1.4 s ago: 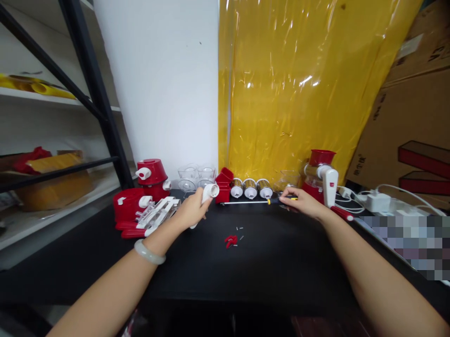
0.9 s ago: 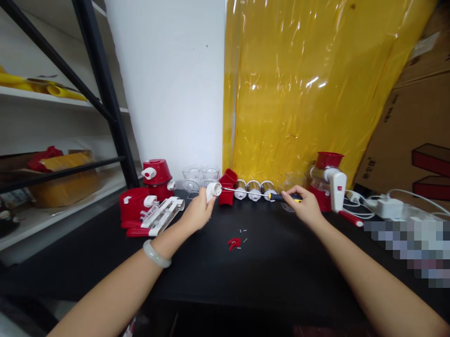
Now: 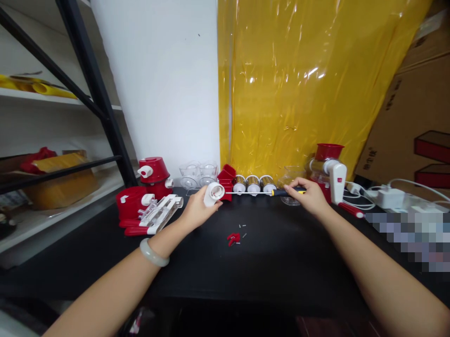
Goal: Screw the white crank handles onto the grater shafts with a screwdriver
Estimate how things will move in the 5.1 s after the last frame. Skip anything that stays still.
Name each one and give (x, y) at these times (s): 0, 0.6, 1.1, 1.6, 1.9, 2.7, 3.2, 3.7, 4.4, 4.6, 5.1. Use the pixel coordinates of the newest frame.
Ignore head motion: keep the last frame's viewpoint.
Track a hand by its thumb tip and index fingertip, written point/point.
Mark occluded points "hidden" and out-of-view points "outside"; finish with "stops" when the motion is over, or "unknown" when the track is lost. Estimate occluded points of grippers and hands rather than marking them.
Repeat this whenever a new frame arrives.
white crank handle with red grip: (212, 197) (224, 217) (210, 196) (210, 194) (210, 194) (212, 196) (210, 199) (209, 198) (210, 202) (209, 201) (206, 203)
long screwdriver with black and yellow handle: (271, 193) (273, 195) (275, 188) (267, 195) (268, 194) (268, 196) (265, 196) (265, 195) (264, 200) stops
left hand: (220, 204)/(216, 195) (225, 227)/(230, 219) (216, 201)/(212, 195) (213, 199)/(211, 195) (214, 199)/(212, 196) (214, 201)/(213, 196) (213, 204)/(213, 191) (213, 204)/(212, 192) (211, 207)/(213, 197) (212, 207)/(212, 198) (210, 208)/(211, 201)
right hand: (284, 188)/(291, 193) (283, 190)/(290, 194) (286, 185)/(292, 191) (278, 190)/(284, 195) (279, 189)/(285, 194) (279, 189)/(285, 196) (277, 193)/(282, 196) (277, 191)/(279, 194) (275, 193)/(281, 202) (276, 193)/(281, 202) (277, 197)/(279, 202)

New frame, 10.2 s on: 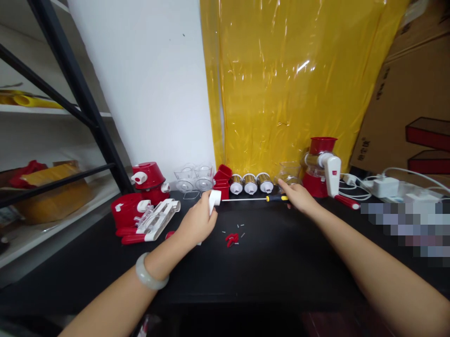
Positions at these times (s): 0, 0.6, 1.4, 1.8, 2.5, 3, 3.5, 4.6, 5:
white crank handle with red grip: (212, 201) (205, 206) (206, 200) (205, 199) (207, 201) (206, 199) (204, 201) (203, 197) (204, 201)
left hand: (214, 208)/(213, 194) (210, 210)/(209, 203) (211, 205)/(209, 194) (210, 204)/(208, 193) (212, 207)/(210, 197) (212, 203)/(208, 190) (211, 204)/(208, 195) (209, 202)/(206, 190) (210, 205)/(208, 196)
right hand: (278, 181)/(283, 198) (276, 189)/(281, 200) (274, 186)/(274, 198) (275, 186)/(282, 198) (277, 185)/(280, 191) (274, 185)/(282, 202) (277, 189)/(282, 197) stops

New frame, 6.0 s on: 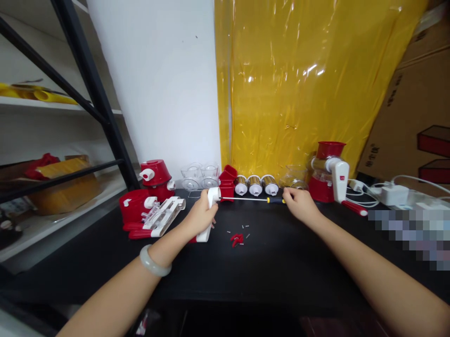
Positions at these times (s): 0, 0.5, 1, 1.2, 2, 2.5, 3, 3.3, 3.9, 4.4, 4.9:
right hand: (284, 190)/(288, 203) (283, 187)/(284, 198) (282, 193)/(288, 206) (282, 191)/(285, 203) (278, 194)/(284, 208) (282, 193)/(287, 201) (278, 193)/(280, 203) (281, 190)/(286, 202) (288, 183)/(290, 188) (281, 188)/(287, 201) (281, 189)/(286, 191)

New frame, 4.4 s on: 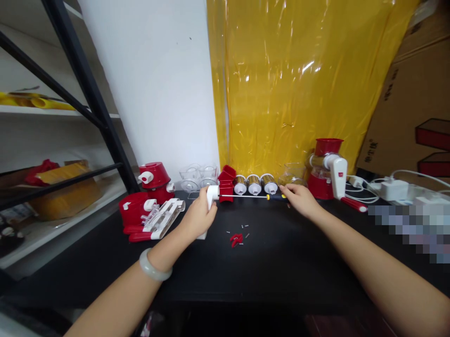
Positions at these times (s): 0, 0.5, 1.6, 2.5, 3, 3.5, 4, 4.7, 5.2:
left hand: (214, 203)/(212, 191) (215, 208)/(215, 200) (215, 208)/(214, 199) (214, 207)/(213, 199) (213, 203)/(211, 190) (213, 207)/(212, 199) (214, 205)/(212, 195) (213, 209)/(212, 201) (213, 206)/(212, 197)
right hand: (279, 186)/(286, 199) (279, 187)/(285, 189) (277, 188)/(284, 194) (277, 189)/(283, 193) (279, 187)/(278, 196) (277, 190)/(282, 189) (282, 181)/(278, 193) (273, 190)/(277, 192) (276, 188)/(277, 198)

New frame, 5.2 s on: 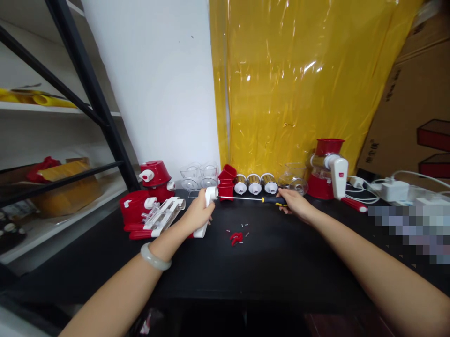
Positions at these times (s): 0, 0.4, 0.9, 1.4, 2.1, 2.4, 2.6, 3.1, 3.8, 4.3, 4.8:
right hand: (276, 188)/(276, 198) (275, 190)/(277, 192) (274, 189)/(277, 196) (274, 192)/(276, 191) (274, 190)/(277, 196) (271, 196)/(274, 193) (273, 190)/(275, 194) (273, 192)/(277, 188) (276, 191)/(279, 185) (277, 189)/(279, 187) (278, 186)/(280, 188)

